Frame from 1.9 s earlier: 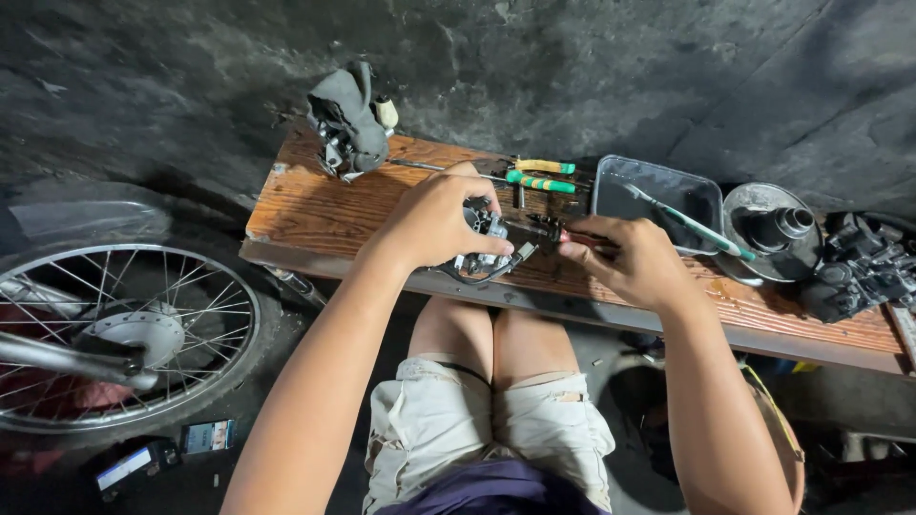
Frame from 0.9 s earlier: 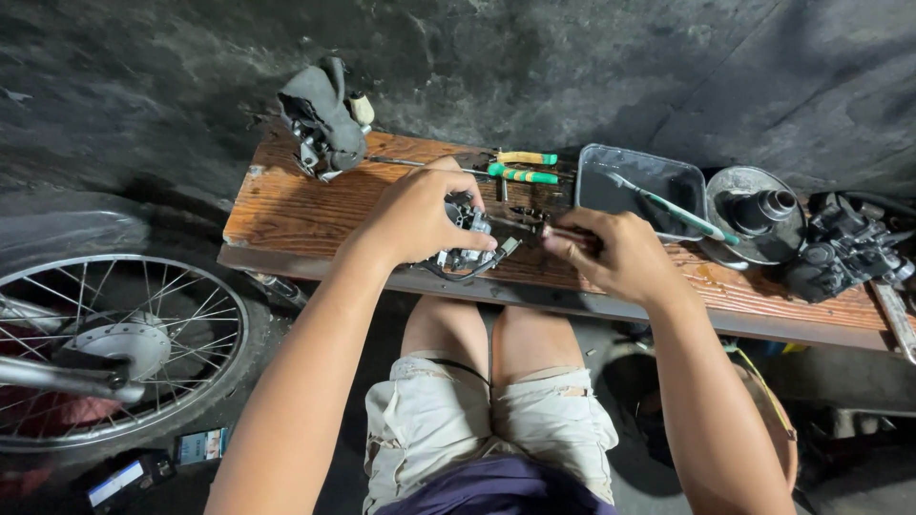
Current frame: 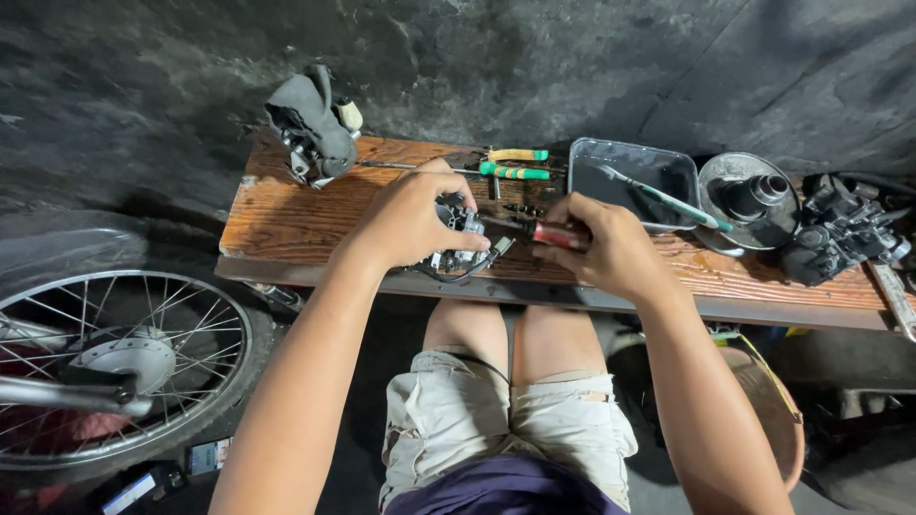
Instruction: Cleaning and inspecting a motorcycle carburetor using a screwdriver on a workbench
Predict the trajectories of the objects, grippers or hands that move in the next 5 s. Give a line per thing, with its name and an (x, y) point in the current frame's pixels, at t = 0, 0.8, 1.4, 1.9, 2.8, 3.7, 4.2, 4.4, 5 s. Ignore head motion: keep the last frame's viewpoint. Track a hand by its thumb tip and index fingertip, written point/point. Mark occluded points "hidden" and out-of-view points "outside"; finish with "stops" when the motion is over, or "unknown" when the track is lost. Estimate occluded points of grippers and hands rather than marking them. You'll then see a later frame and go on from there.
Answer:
right hand: (548, 258)/(549, 224) (604, 250)/(605, 224) (628, 236)/(629, 204) (630, 231)/(623, 192) (619, 231)/(600, 234) (611, 222)/(590, 258) (619, 226)/(596, 223) (601, 238)/(593, 219) (598, 225)/(582, 230)

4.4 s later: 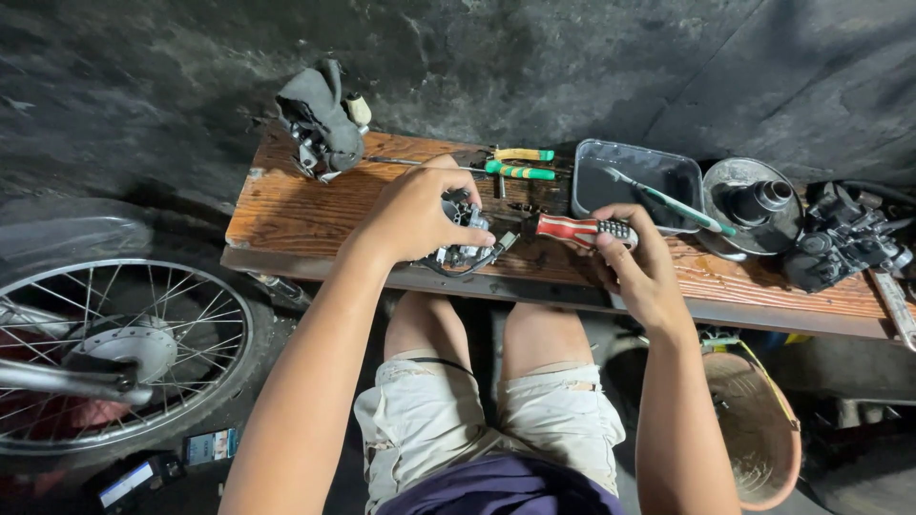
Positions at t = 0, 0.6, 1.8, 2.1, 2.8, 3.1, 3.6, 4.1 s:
red and white flag-pattern screwdriver: (560, 227) (555, 229) (583, 242) (583, 240) (564, 230) (565, 235) stops
left hand: (486, 241)/(473, 213) (482, 240)/(471, 212) (483, 227)/(482, 198) (484, 224)/(486, 201) (497, 221)/(486, 206) (481, 206)/(495, 204) stops
right hand: (606, 233)/(598, 215) (603, 221)/(587, 226) (622, 245)/(618, 242) (625, 243)/(619, 239) (617, 245)/(608, 230) (620, 246)/(609, 231) (618, 252)/(612, 234) (604, 264)/(612, 236)

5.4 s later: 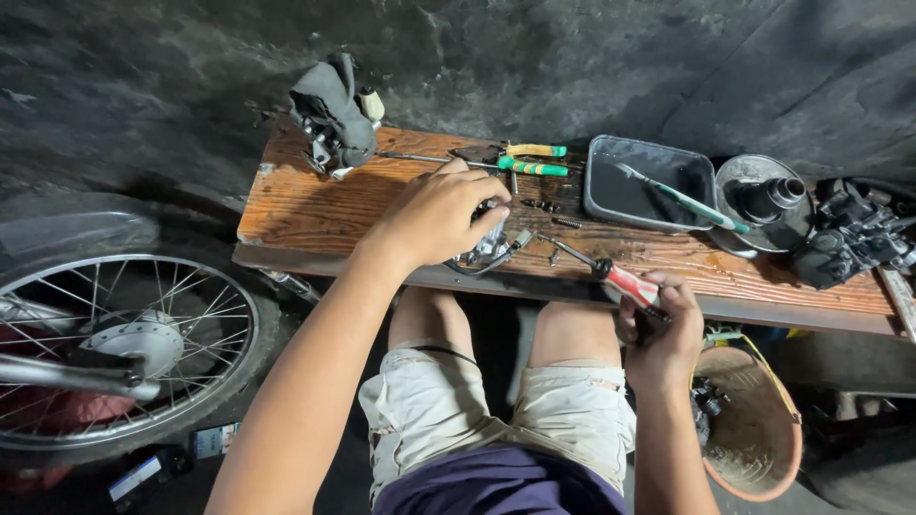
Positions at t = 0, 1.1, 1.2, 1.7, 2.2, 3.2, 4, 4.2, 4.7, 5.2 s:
red and white flag-pattern screwdriver: (618, 279) (593, 286) (582, 286) (566, 282) (560, 280) (565, 264) (565, 244) stops
left hand: (500, 209)/(503, 204) (493, 261)/(472, 214) (493, 264)/(473, 215) (489, 257)/(473, 214) (490, 254)/(473, 214) (493, 250)/(476, 211) stops
right hand: (673, 288)/(654, 275) (647, 294)/(629, 280) (637, 292)/(620, 281) (617, 288)/(604, 279) (611, 287)/(598, 279) (644, 259)/(611, 286) (633, 241)/(632, 215) (624, 257)/(624, 223) (622, 252)/(614, 223) (633, 250)/(617, 221)

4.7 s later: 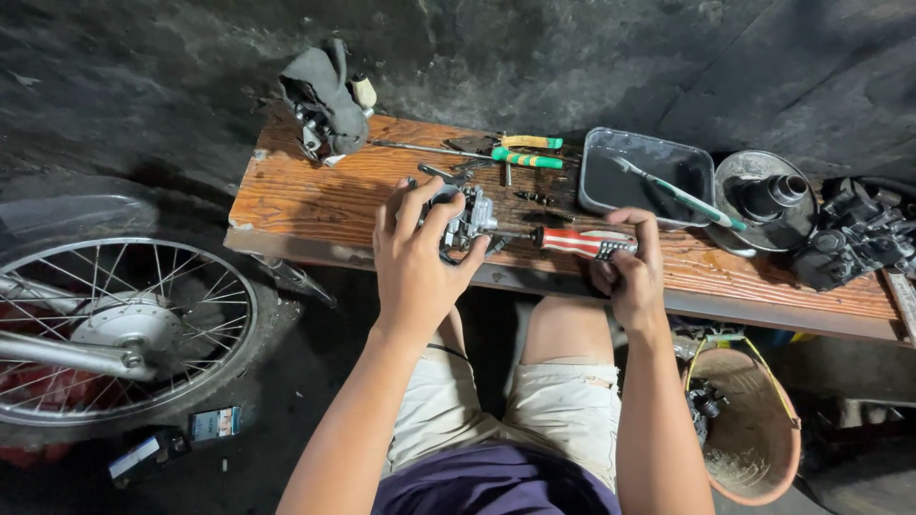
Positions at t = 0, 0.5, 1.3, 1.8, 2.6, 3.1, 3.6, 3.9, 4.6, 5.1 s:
red and white flag-pattern screwdriver: (563, 240) (561, 243) (561, 243) (562, 244) (563, 240) (561, 244) (561, 245) (562, 244) (613, 240) (616, 239)
right hand: (619, 248)/(613, 217) (630, 245)/(616, 215) (637, 249)/(599, 227) (635, 244)/(598, 243) (621, 250)/(612, 222) (623, 243)/(602, 225) (604, 249)/(591, 232) (607, 240)/(591, 235) (651, 253)/(654, 253) (656, 248)/(660, 250)

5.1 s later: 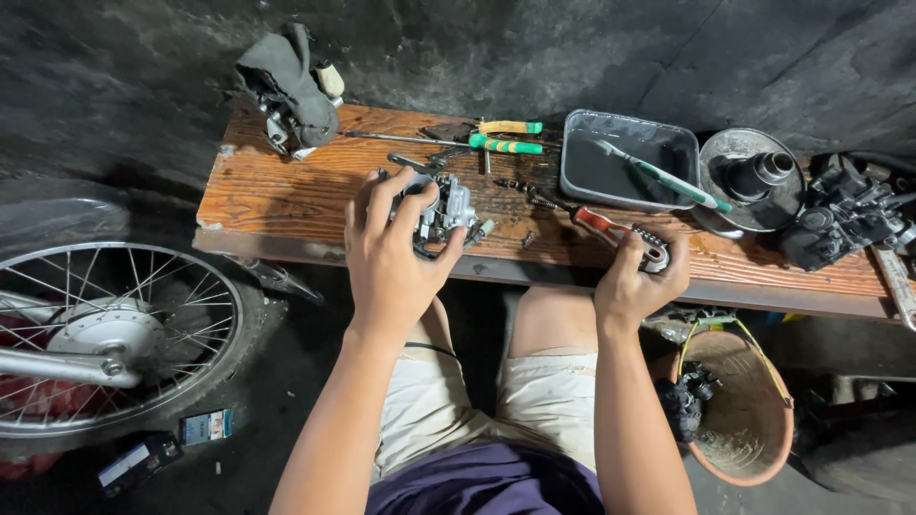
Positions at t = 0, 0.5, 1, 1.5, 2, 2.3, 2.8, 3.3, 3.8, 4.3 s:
red and white flag-pattern screwdriver: (598, 225) (599, 219) (603, 219) (610, 226) (613, 225) (605, 231) (614, 226) (597, 227) (585, 236) (557, 233)
silver carburetor with wire: (431, 210) (431, 212) (412, 202) stops
left hand: (462, 227)/(435, 190) (464, 225)/(435, 187) (495, 247)/(473, 223) (550, 232)/(520, 161) (501, 265)/(503, 244) (499, 270)/(500, 253) (505, 304)/(480, 338) (479, 268)/(477, 283) (476, 272)/(471, 275) (468, 275)/(463, 282)
right hand: (638, 232)/(642, 234) (642, 230)/(639, 237) (655, 227)/(644, 237) (676, 241)/(661, 234) (674, 240)/(663, 238) (666, 244)/(657, 239) (673, 248)/(667, 238) (656, 239)/(651, 236) (639, 238)/(634, 237) (585, 258)/(592, 241)

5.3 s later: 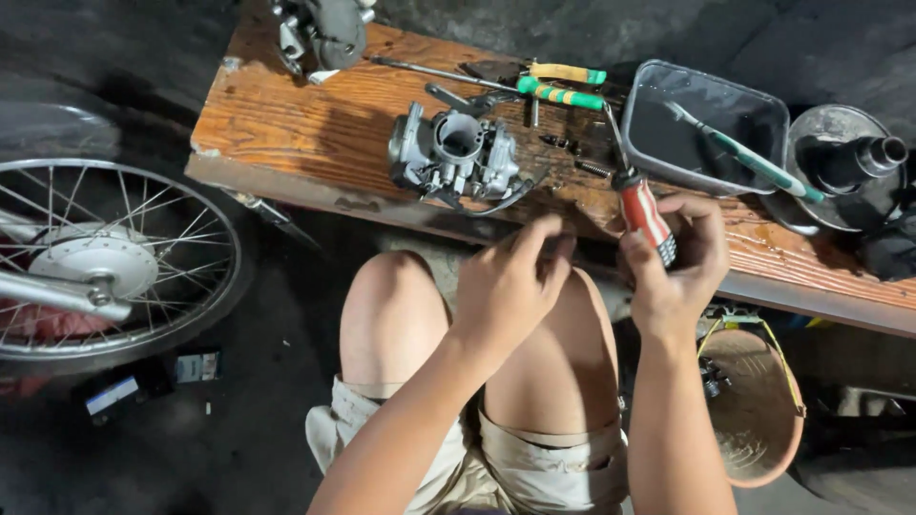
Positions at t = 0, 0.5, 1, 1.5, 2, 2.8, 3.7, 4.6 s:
red and white flag-pattern screwdriver: (638, 203) (650, 213) (710, 173) (652, 181) (633, 191) (721, 141) (632, 201) (610, 198)
small metal screw: hidden hidden (531, 176) (502, 168) (497, 198) (603, 110) hidden hidden
left hand: (559, 255)/(558, 229) (562, 223)/(558, 220) (541, 192)/(519, 153) (493, 178)/(483, 153) (485, 204)/(481, 168) (456, 226)/(417, 105) (453, 215)/(456, 76) (455, 200)/(462, 78)
right hand: (632, 230)/(665, 210) (671, 245)/(681, 215) (776, 190)/(788, 146) (698, 205)/(726, 157) (673, 212)/(692, 168) (768, 163)/(786, 129) (663, 219)/(684, 179) (638, 225)/(668, 177)

